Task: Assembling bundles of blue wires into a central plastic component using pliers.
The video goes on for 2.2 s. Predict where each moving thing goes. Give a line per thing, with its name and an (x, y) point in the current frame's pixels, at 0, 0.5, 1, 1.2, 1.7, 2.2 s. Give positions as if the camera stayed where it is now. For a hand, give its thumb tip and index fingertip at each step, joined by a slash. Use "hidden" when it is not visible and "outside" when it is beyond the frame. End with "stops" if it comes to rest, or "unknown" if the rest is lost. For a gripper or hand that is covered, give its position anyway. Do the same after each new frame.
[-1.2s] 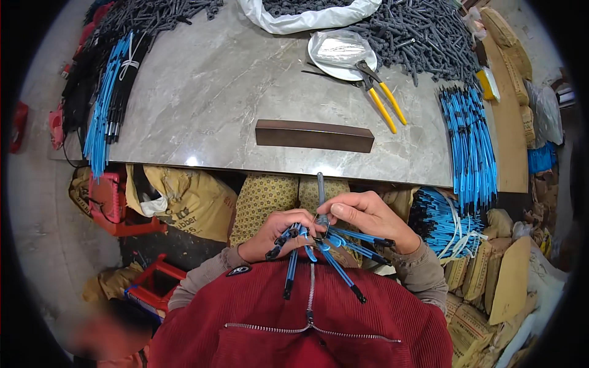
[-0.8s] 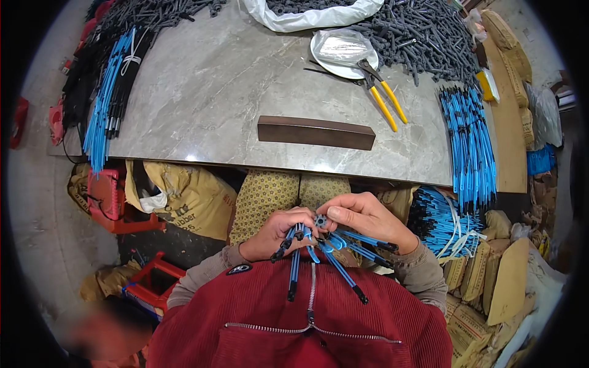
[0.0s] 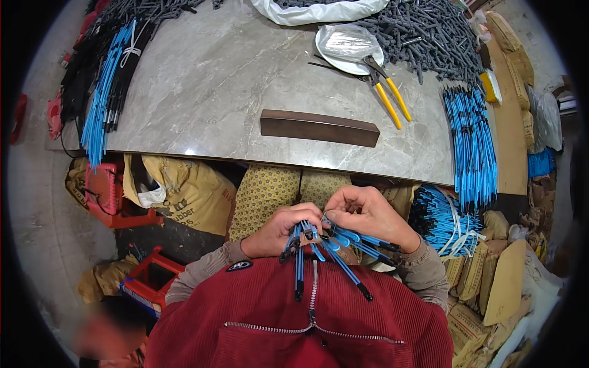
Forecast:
left hand: (316, 242)/(320, 230) (316, 240)/(320, 230) (318, 235)/(319, 221) (315, 233)/(314, 215) (317, 233)/(316, 216) (315, 241)/(316, 220)

